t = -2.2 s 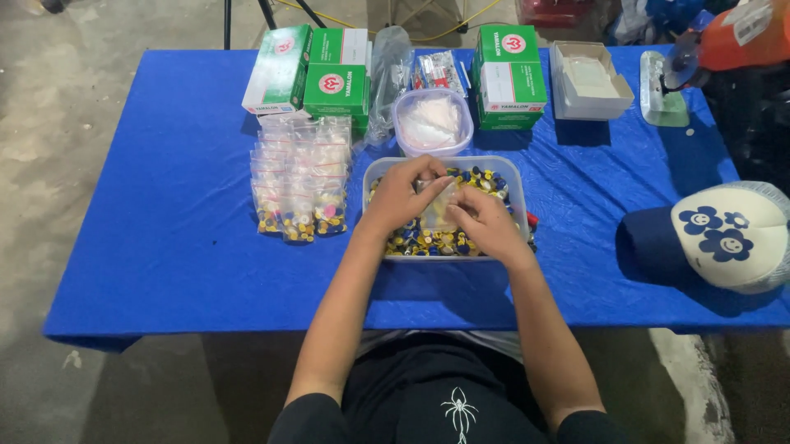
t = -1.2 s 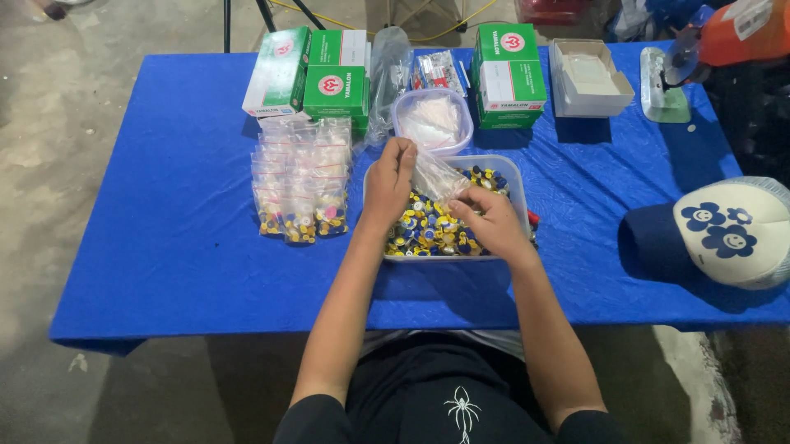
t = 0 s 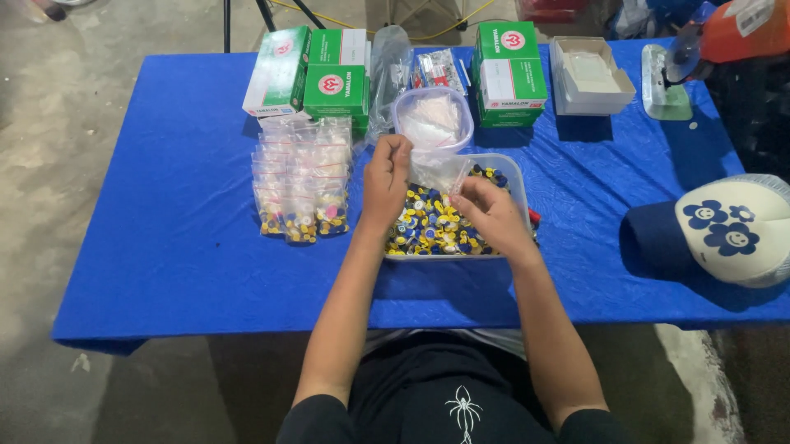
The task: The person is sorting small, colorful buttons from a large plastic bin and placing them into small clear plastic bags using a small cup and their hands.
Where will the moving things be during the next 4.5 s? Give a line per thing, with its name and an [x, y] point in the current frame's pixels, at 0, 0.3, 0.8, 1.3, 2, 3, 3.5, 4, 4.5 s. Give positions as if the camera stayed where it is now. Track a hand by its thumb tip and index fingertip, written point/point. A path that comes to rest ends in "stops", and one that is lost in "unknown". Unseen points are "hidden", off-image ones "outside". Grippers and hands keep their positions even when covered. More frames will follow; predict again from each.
small clear plastic bag: [438, 170] [453, 173] [450, 189] [443, 190] [447, 189] [453, 183] [442, 182] [427, 191] [384, 164]
left hand: [403, 145]/[411, 151] [455, 180]/[432, 131] [466, 205]/[466, 174] [464, 202]/[455, 181] [460, 195]/[462, 181] [448, 171]/[430, 162] [459, 188]/[455, 166] [435, 176]/[435, 163] [362, 140]/[376, 132]
right hand: [449, 198]/[447, 190] [471, 184]/[466, 195] [466, 189]/[465, 200] [459, 197]/[460, 186] [458, 196]/[458, 197] [476, 181]/[477, 197] [461, 189]/[458, 170] [453, 200]/[450, 179] [396, 238]/[401, 205]

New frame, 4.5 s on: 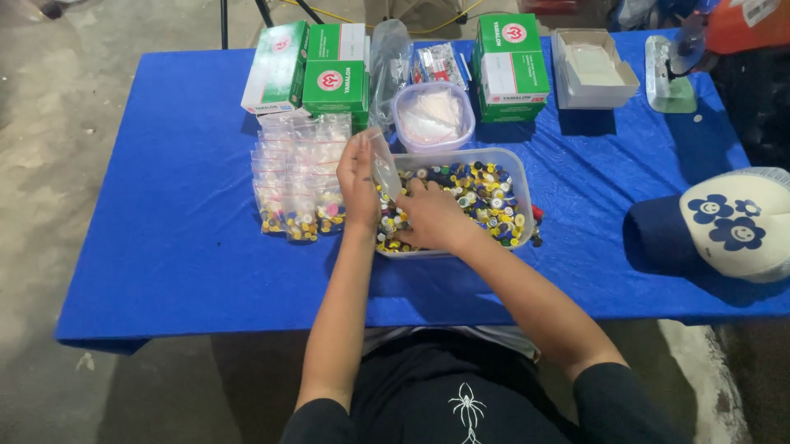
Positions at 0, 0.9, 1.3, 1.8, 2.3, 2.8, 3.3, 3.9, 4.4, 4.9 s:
small clear plastic bag: [384, 163] [365, 164] [364, 161] [361, 165] [366, 164] [369, 165] [369, 166] stops
left hand: [362, 139]/[376, 130] [333, 138]/[354, 132] [329, 139]/[353, 131] [323, 141]/[352, 131] [333, 139]/[359, 133] [336, 138]/[362, 134] [336, 138]/[361, 137] [338, 138]/[363, 136] [343, 138]/[367, 136] [348, 139]/[366, 136]
right hand: [397, 237]/[401, 203] [407, 224]/[405, 208] [419, 208]/[412, 184] [408, 231]/[405, 220] [479, 196]/[470, 192] [477, 228]/[466, 227] [485, 207]/[476, 213] [463, 194]/[448, 187] [448, 208]/[446, 190] [484, 220]/[465, 218]

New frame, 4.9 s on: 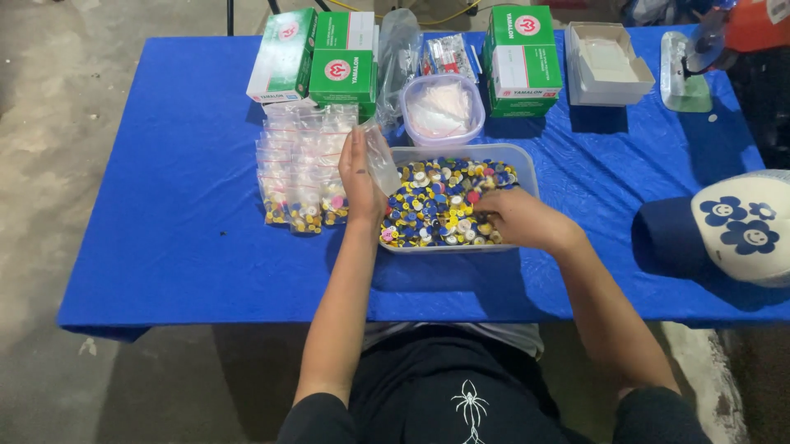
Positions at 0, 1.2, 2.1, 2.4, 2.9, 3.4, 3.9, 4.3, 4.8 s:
small clear plastic bag: [380, 160] [427, 193] [430, 193] [431, 194] [430, 195] [430, 196] stops
left hand: [354, 129]/[373, 127] [447, 193]/[431, 173] [449, 196]/[434, 176] [449, 196]/[434, 176] [451, 198]/[435, 177] [450, 198]/[434, 177] [452, 202]/[437, 181] stops
right hand: [491, 215]/[471, 213] [478, 188]/[470, 179] [499, 231]/[497, 229] [498, 234]/[500, 230] [490, 238]/[487, 235] [480, 191]/[473, 190] [494, 185]/[490, 175] [495, 206]/[484, 209] [471, 210]/[471, 207]

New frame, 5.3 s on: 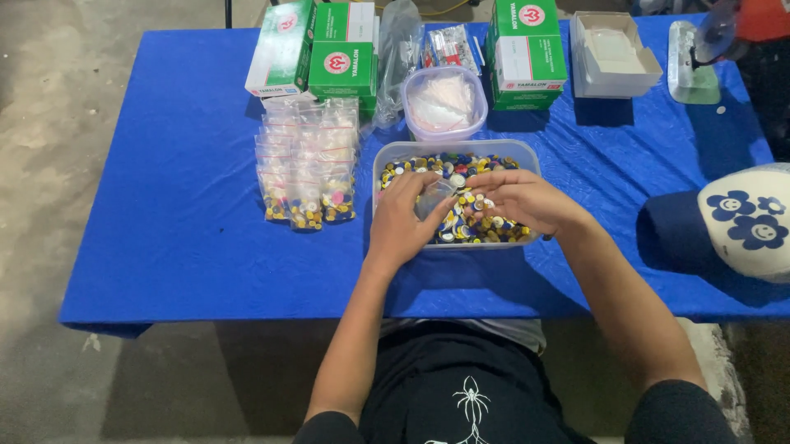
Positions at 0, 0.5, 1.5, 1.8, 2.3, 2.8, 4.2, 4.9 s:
small dark button: hidden hidden hidden hidden hidden [508, 192] [551, 225] hidden
right hand: [488, 197]/[466, 184] [494, 222]/[489, 218] [503, 197]/[485, 189] [498, 221]/[491, 217] [491, 208]/[482, 208] [512, 202]/[518, 195] [561, 201]/[563, 195] [479, 197]/[478, 191]

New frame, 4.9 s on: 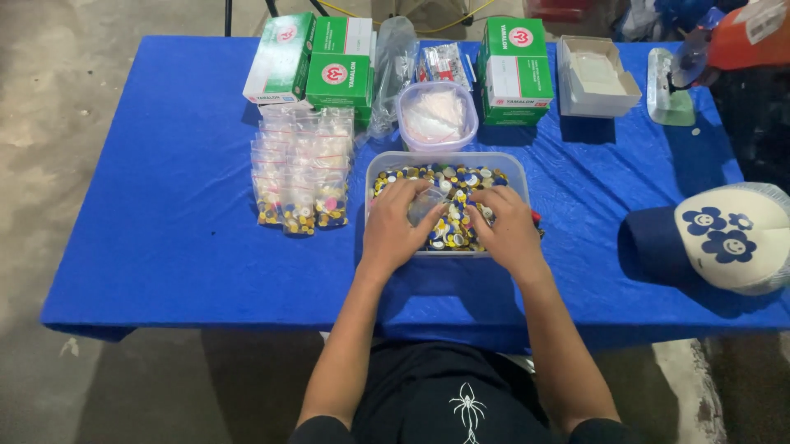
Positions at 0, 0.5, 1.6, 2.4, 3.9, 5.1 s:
small clear plastic bag: [425, 205] [426, 204] [426, 199] [400, 188] [418, 199] [424, 203]
left hand: [446, 207]/[432, 188] [447, 207]/[432, 187] [446, 205]/[432, 184] [417, 185]/[399, 168] [442, 207]/[423, 174] [449, 216]/[431, 181]
right hand: [470, 203]/[469, 197] [469, 204]/[469, 198] [467, 205]/[470, 196] [464, 206]/[460, 191] [455, 182]/[454, 175] [439, 196]/[427, 184]

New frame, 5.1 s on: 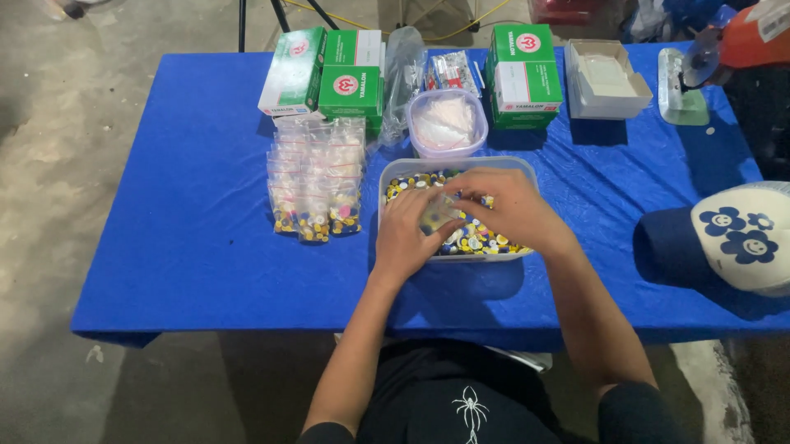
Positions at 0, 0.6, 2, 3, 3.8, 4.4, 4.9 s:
small clear plastic bag: [437, 211] [431, 204] [432, 204] [434, 203] [433, 203] [435, 206] [415, 190]
left hand: [462, 223]/[443, 189] [452, 204]/[433, 182] [456, 210]/[434, 180] [456, 210]/[438, 183] [457, 208]/[437, 179] [462, 216]/[438, 177] [430, 194]/[413, 171]
right hand: [452, 203]/[440, 192] [466, 204]/[458, 199] [463, 219]/[457, 213] [464, 220]/[456, 211] [465, 218]/[459, 214] [453, 229]/[453, 210] [473, 199]/[463, 192]

